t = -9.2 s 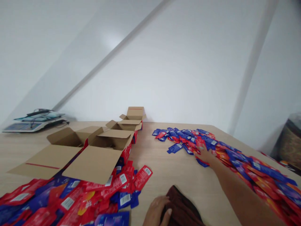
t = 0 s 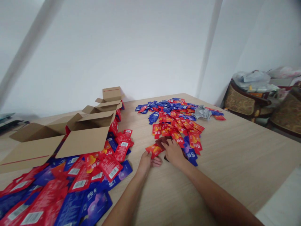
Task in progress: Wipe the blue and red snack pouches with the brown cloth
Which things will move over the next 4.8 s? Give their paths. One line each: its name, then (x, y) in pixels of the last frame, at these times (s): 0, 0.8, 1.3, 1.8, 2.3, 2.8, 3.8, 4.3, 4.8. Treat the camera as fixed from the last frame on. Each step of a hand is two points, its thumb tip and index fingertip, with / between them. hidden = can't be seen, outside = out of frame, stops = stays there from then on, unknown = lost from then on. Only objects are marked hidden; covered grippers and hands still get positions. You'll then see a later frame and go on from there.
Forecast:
brown cloth: (164, 146) (156, 151) (173, 140) (164, 147) stops
red snack pouch: hidden hidden (159, 149) (155, 153) (157, 154) (158, 153) (130, 137) hidden hidden
right hand: (165, 151)/(161, 143) (159, 159)/(153, 149) (176, 141)/(171, 132) (164, 157)/(159, 146) (165, 153)/(160, 148) (167, 151)/(161, 145) (169, 152)/(165, 147) stops

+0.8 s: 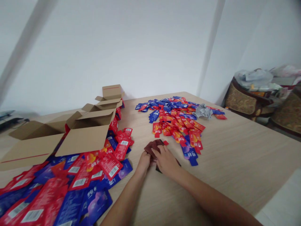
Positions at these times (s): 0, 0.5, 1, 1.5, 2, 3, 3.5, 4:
brown cloth: (156, 151) (173, 140) (164, 146) stops
red snack pouch: hidden (159, 149) (155, 153) (157, 153) (158, 153) (130, 137) hidden hidden
left hand: (154, 151)/(156, 150) (152, 151)/(154, 148) (153, 153)/(150, 148) (152, 153)/(151, 149) (151, 152)/(149, 147) (130, 145)/(129, 146) (119, 144)/(124, 139) (156, 135)/(157, 134)
right hand: (159, 159)/(153, 148) (176, 141)/(172, 132) (164, 156)/(160, 146) (165, 152)/(161, 147) (167, 151)/(161, 144) (170, 152)/(165, 146) stops

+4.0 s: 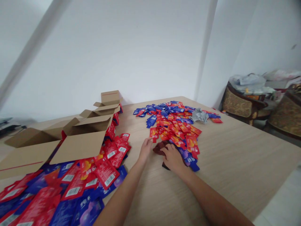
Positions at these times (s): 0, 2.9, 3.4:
brown cloth: (162, 150) hidden (156, 158)
red snack pouch: (154, 133) (155, 153) (150, 166)
left hand: (152, 140)/(153, 139) (159, 164)/(156, 151) (151, 156)/(153, 160)

